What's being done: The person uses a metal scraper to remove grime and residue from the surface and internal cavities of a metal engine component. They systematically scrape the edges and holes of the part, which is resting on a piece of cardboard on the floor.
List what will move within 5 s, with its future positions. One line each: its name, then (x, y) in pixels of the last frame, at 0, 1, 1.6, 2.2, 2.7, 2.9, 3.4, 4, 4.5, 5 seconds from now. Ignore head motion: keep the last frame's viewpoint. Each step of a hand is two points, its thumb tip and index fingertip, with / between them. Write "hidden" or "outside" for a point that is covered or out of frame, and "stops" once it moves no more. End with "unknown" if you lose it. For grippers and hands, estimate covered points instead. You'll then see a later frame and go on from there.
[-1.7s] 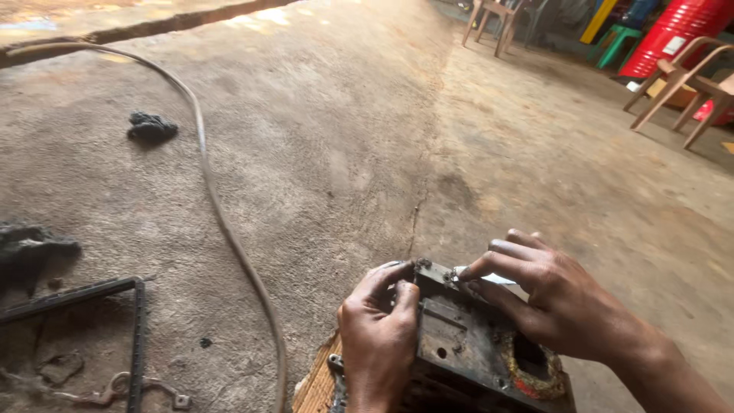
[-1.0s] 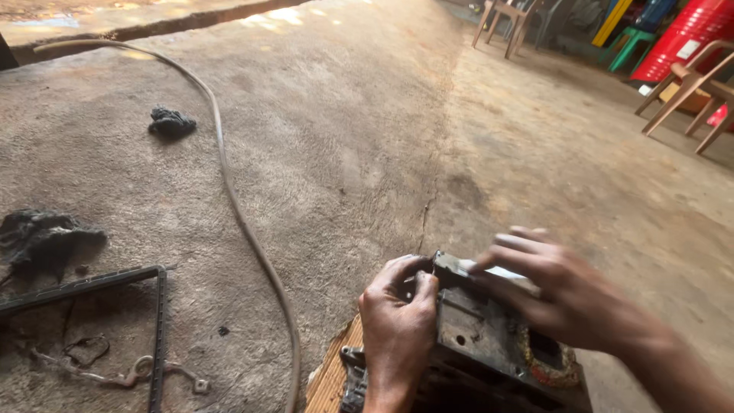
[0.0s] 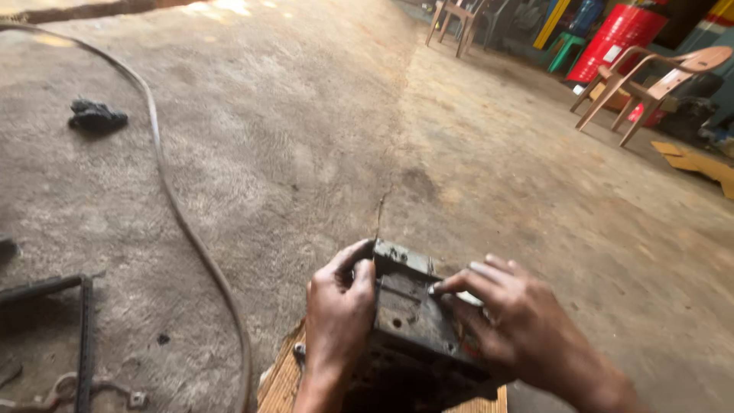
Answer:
flat metal scraper blade: (463, 297) (462, 300) (424, 287) (423, 286) (428, 302) (432, 306) (443, 323) (416, 320) (433, 327) (462, 344)
left hand: (367, 262)/(368, 246) (364, 259)/(365, 243) (362, 264)/(364, 247) (364, 266)/(368, 253) (364, 264)/(368, 250) (364, 265)/(373, 256) (363, 263)/(367, 253) (362, 256)/(365, 242) (362, 248)/(364, 236) (360, 260)/(370, 250)
right hand: (452, 316)/(446, 300) (443, 312)/(437, 307) (418, 304)/(405, 292) (423, 302)/(406, 292) (426, 327)/(411, 314) (425, 328)/(415, 321) (437, 345)/(415, 333) (412, 343)/(399, 321) (450, 342)/(419, 324) (453, 354)/(426, 334)

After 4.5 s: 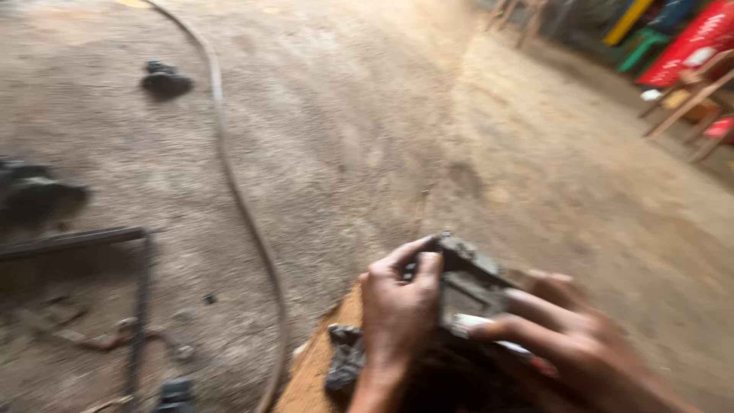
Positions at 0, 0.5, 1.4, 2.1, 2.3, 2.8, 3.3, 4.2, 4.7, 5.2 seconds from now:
flat metal scraper blade: (495, 338) (534, 363) (538, 365) (545, 360) (544, 364) (539, 352) (659, 344) (599, 404) (564, 386) (534, 370)
left hand: (435, 243)/(434, 231) (427, 255)/(434, 246) (459, 265)/(433, 226) (456, 266)/(427, 234) (450, 267)/(421, 236) (447, 273)/(427, 241) (449, 275)/(429, 241) (481, 267)/(454, 230) stops
right hand: (511, 358)/(482, 332) (520, 372)/(494, 346) (525, 360)/(538, 347) (531, 377)/(529, 363) (542, 385)/(541, 377) (528, 364)/(532, 351) (656, 362)/(649, 357) outside/(566, 398) (550, 400)/(545, 387) (524, 387)/(526, 372)

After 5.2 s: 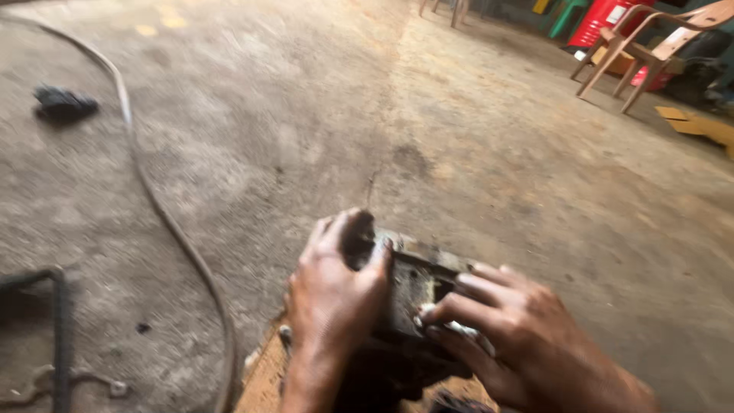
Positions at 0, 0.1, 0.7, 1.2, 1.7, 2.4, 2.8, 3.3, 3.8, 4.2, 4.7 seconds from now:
flat metal scraper blade: (456, 327) (484, 337) (492, 342) (470, 334) (462, 321) (531, 331) (509, 352) (509, 343) (502, 351) (500, 323) (514, 340)
left hand: (386, 240)/(361, 211) (379, 244)/(355, 208) (374, 237)/(352, 206) (356, 222)/(346, 214) (359, 234)/(341, 219) (361, 237)/(334, 210) (408, 252)/(384, 229) stops
right hand: (448, 344)/(450, 330) (471, 352)/(464, 335) (475, 358)/(462, 338) (471, 354)/(454, 326) (448, 331)/(452, 315) (516, 335)/(513, 326) (496, 355)/(495, 348) (494, 344)/(496, 334) (491, 344)/(488, 332) (499, 339)/(506, 325) (504, 360)/(507, 348)

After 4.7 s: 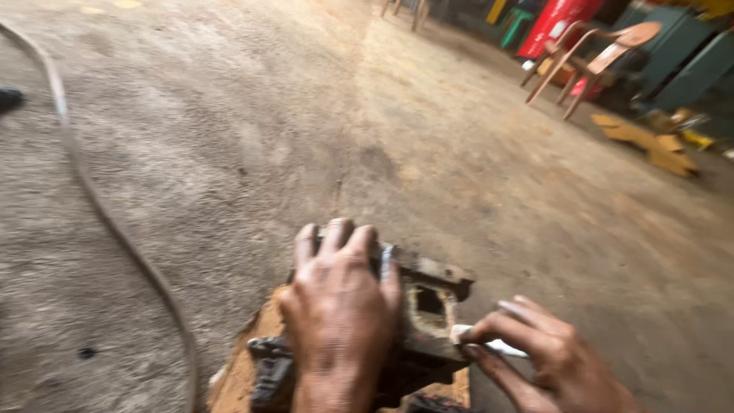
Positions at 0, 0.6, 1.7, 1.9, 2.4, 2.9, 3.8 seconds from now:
flat metal scraper blade: (491, 343) (497, 359) (485, 340) (485, 346) (467, 346) (439, 288) (472, 293)
left hand: (390, 261)/(366, 238) (382, 262)/(371, 238) (370, 255)/(361, 235) (367, 261)/(363, 236) (374, 258)/(369, 236) stops
right hand: (482, 364)/(484, 351) (486, 372)/(477, 359) (468, 352)/(457, 342) (474, 363)/(458, 343) (451, 357)/(452, 330) (444, 305)/(442, 298) (452, 311)/(448, 300)

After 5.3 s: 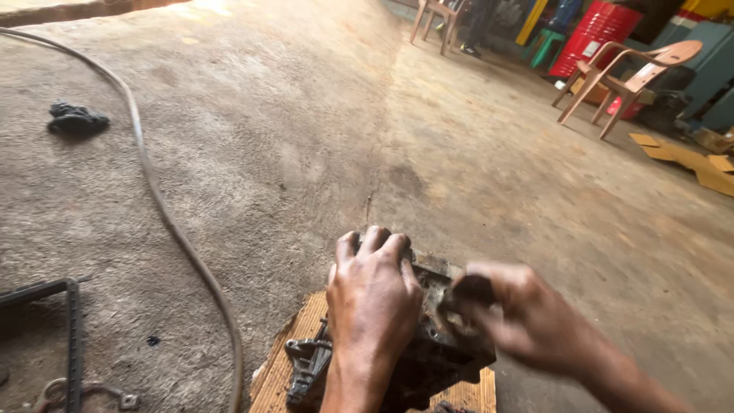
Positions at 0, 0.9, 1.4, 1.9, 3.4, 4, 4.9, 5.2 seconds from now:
flat metal scraper blade: (468, 293) (471, 284) (550, 286) (503, 291) (516, 313) (509, 314) (505, 320) (513, 317)
right hand: (452, 308)/(459, 315) (459, 295)/(459, 292) (535, 307)/(530, 300) (492, 298)/(485, 305) (514, 330)/(520, 317) (498, 338)/(492, 305) (478, 340)/(497, 302) (496, 333)/(518, 295)

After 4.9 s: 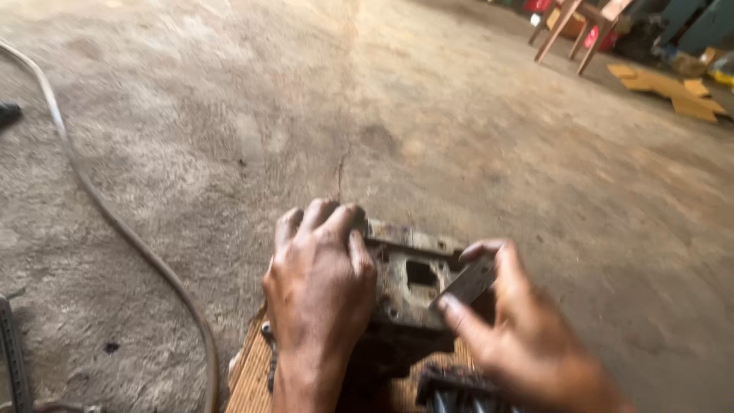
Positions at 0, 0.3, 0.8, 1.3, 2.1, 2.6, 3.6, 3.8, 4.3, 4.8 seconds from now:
flat metal scraper blade: (468, 283) (476, 279) (472, 285) (415, 232) (427, 286) (475, 252) (437, 238) (404, 231) (419, 249) (413, 268)
left hand: (351, 231)/(358, 220) (349, 227)/(352, 218) (344, 229)/(348, 219) (346, 223)/(353, 220) (348, 225)/(354, 221) (348, 227)/(353, 220) (336, 230)/(340, 206) (328, 233)/(316, 197) (312, 234)/(315, 204) (311, 229)/(313, 203)
right hand: (441, 308)/(460, 265) (460, 298)/(481, 255) (445, 302)/(468, 264) (423, 250)/(411, 209) (427, 312)/(433, 283) (462, 276)/(469, 240) (414, 249)/(427, 208) (391, 248)/(404, 203) (405, 268)/(407, 235) (402, 290)/(401, 251)

